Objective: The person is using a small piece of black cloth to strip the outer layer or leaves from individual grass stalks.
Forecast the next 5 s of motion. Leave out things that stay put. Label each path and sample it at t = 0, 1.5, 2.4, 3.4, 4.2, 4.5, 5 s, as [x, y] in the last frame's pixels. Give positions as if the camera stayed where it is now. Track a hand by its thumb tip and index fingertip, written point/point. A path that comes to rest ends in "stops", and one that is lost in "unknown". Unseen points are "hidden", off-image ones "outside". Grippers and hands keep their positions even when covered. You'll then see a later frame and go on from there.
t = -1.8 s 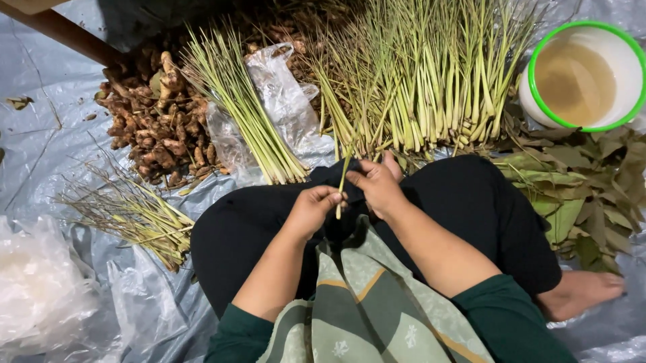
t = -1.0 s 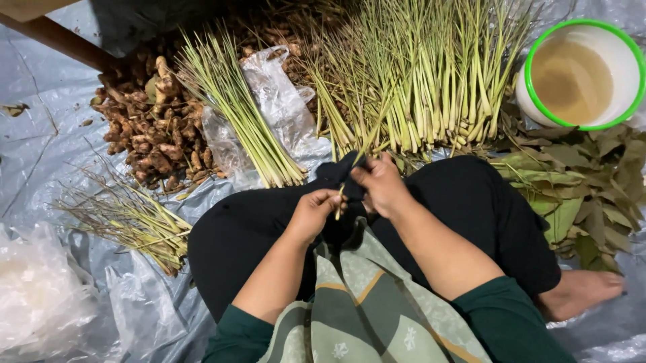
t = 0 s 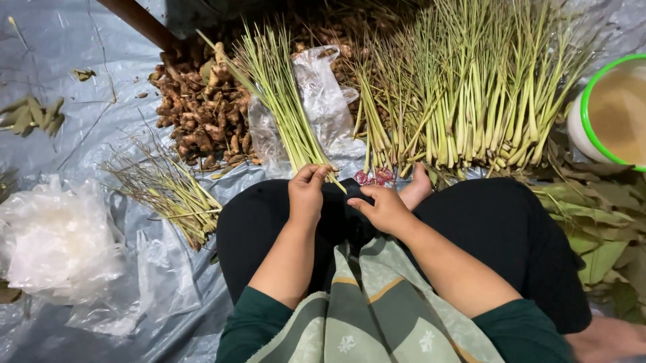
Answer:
small black cloth: [352, 200] [377, 179] [466, 138] [395, 182] [386, 174] [397, 172] [383, 177]
lemongrass stalk: hidden hidden hidden [375, 114] [375, 104] [404, 115] [376, 102]
left hand: [327, 167]/[330, 170] [408, 217]/[437, 214] [472, 265]/[476, 251] [384, 169]/[379, 154] [375, 185]/[376, 175] [378, 201]/[377, 191] [370, 187]/[374, 176]
right hand: [351, 202]/[360, 207] [379, 173]/[391, 177] [466, 139]/[487, 137] [389, 188]/[398, 161] [373, 161]/[378, 155] [390, 151]/[388, 153] [377, 164]/[377, 162]

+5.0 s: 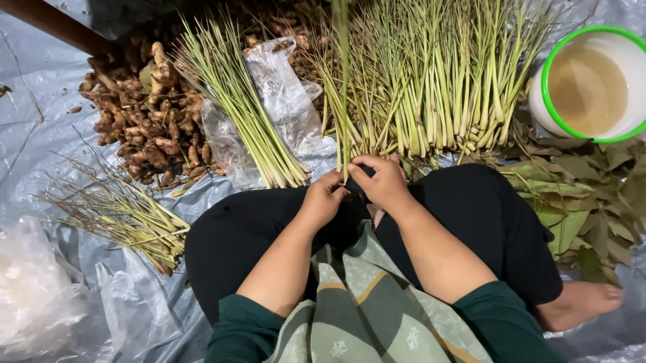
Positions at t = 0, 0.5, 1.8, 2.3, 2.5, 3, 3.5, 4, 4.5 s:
small black cloth: [360, 179] [352, 190] [351, 187] [349, 189] [349, 188] [352, 188] [364, 178] [373, 158] [355, 154]
lemongrass stalk: [344, 101] [298, 128] [239, 182] [243, 169] [218, 170] [235, 152] [247, 189] [242, 116] [355, 92]
thin lemongrass outer leaf: hidden hidden [330, 149] [328, 149] [334, 148] [346, 146] [397, 150] hidden hidden
left hand: [348, 190]/[351, 177] [333, 169]/[331, 163] [317, 175]/[322, 178] [338, 174]/[338, 174] [338, 172]/[340, 174] [332, 171]/[326, 166] [321, 171]/[314, 176] [329, 175]/[308, 146] [336, 176]/[338, 161]
right hand: [353, 167]/[353, 164] [345, 176]/[342, 175] [344, 164]/[341, 171] [342, 166]/[341, 169] [340, 162]/[336, 168] [341, 167]/[338, 164] [378, 149]/[379, 150] [373, 145]/[387, 134] [364, 151]/[360, 147]

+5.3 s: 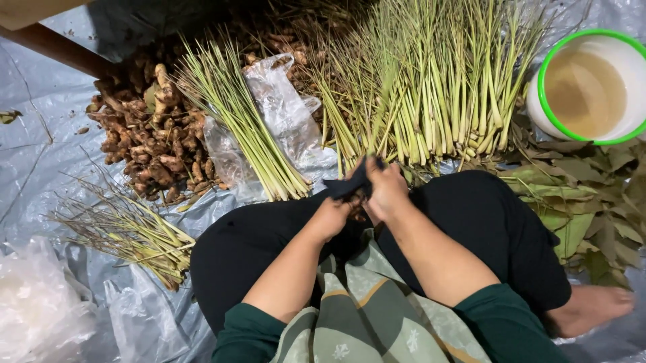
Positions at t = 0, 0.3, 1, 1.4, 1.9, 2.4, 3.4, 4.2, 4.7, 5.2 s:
small black cloth: [351, 182] [371, 161] [348, 178] [356, 173] [335, 204] [338, 204] [346, 196] [336, 181] [335, 186] [371, 160]
lemongrass stalk: [378, 126] [396, 115] [385, 120] [392, 119] [248, 151] [255, 149] [266, 155] [363, 118] [361, 124] [391, 134]
left hand: [357, 201]/[358, 207] [357, 200]/[360, 208] [358, 189]/[363, 202] [354, 201]/[350, 201] [324, 181]/[322, 178] [314, 176]/[313, 182] [325, 176]/[326, 170] [354, 201]/[346, 196] [343, 200]/[340, 200] [352, 207]/[356, 211]
right hand: [361, 159]/[382, 157] [373, 150]/[390, 151] [371, 154]/[375, 159] [380, 154]/[386, 149] [329, 191]/[333, 184] [334, 186]/[330, 188] [354, 168]/[357, 171] [356, 165]/[353, 161] [348, 171]/[352, 164] [390, 142]/[384, 141]

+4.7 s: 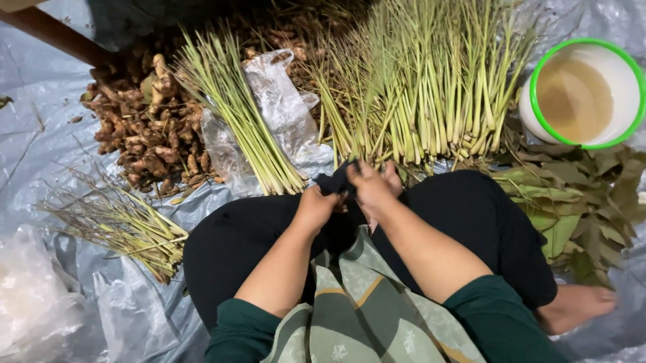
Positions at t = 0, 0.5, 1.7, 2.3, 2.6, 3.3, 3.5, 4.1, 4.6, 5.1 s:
small black cloth: [337, 180] [373, 156] [355, 194] [343, 200] [359, 191] [376, 168] [392, 161] [411, 153] [434, 142] [385, 164]
lemongrass stalk: [365, 121] [393, 132] [383, 139] [360, 134] [385, 137] [391, 161] [404, 161] [382, 187] [305, 184] [367, 154]
left hand: [344, 195]/[341, 194] [353, 201]/[356, 205] [350, 225]/[342, 218] [345, 214]/[347, 217] [356, 222]/[351, 220] [356, 231]/[351, 226] [352, 234]/[349, 228] [314, 257]/[313, 253] [286, 261]/[282, 252] [334, 234]/[328, 227]
right hand: [350, 165]/[354, 160] [392, 140]/[387, 139] [365, 182]/[369, 177] [348, 193]/[346, 190] [374, 172]/[372, 172] [398, 154]/[396, 157] [411, 145]/[409, 151] [433, 135]/[430, 145] [467, 126]/[448, 133] [412, 151]/[388, 152]

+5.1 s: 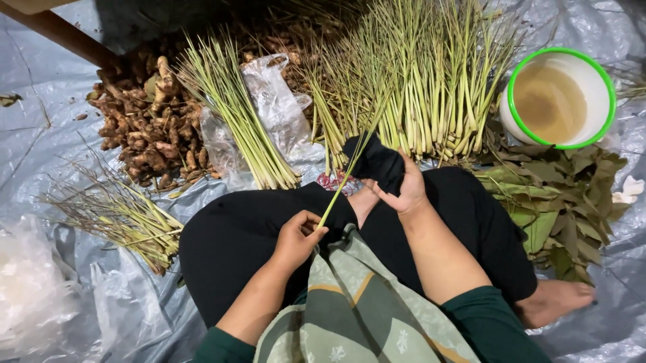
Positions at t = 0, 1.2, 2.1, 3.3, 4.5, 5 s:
small black cloth: [376, 161] [380, 168] [423, 147] [355, 178] [414, 148] [338, 177]
lemongrass stalk: [358, 153] [374, 174] [359, 190] [357, 168] [298, 133] [353, 148]
left hand: [326, 230]/[321, 223] [326, 244]/[326, 237] [304, 257]/[307, 249] [315, 244]/[322, 241] [303, 219]/[308, 212] [339, 215]/[336, 212]
right hand: [400, 149]/[378, 150] [391, 153]/[391, 154] [448, 131]/[434, 134] [359, 172]/[361, 167] [435, 134]/[425, 135] [349, 169]/[354, 163]

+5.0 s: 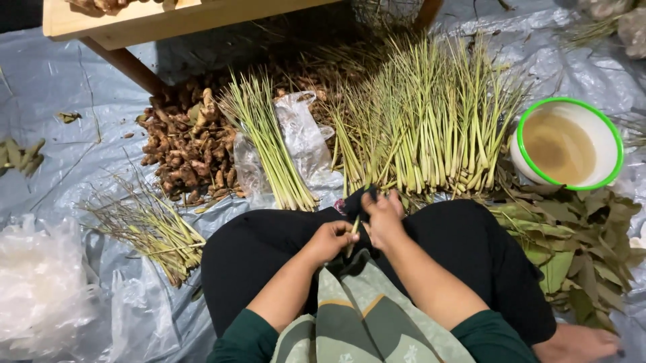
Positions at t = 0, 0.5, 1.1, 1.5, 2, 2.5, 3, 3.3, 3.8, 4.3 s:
small black cloth: [357, 204] [342, 211] [333, 224] [335, 222] [332, 216] [343, 203] [345, 201] [368, 203] [401, 190] [515, 174]
lemongrass stalk: [373, 176] [342, 147] [258, 169] [272, 172] [274, 155] [260, 136] hidden hidden hidden hidden
left hand: [357, 238]/[354, 236] [347, 227]/[346, 221] [313, 194]/[314, 201] [322, 195]/[322, 195] [318, 188]/[313, 180] [288, 162]/[279, 157] [294, 161]/[279, 150] [308, 160]/[305, 152] [320, 169]/[319, 164] [324, 168]/[323, 167]
right hand: [368, 196]/[373, 191] [344, 209]/[343, 207] [336, 225]/[342, 223] [339, 210]/[346, 217] [334, 205]/[336, 210] [349, 189]/[340, 191] [351, 191]/[346, 192] [371, 186]/[371, 188] [410, 175]/[409, 174] [533, 157]/[534, 158]

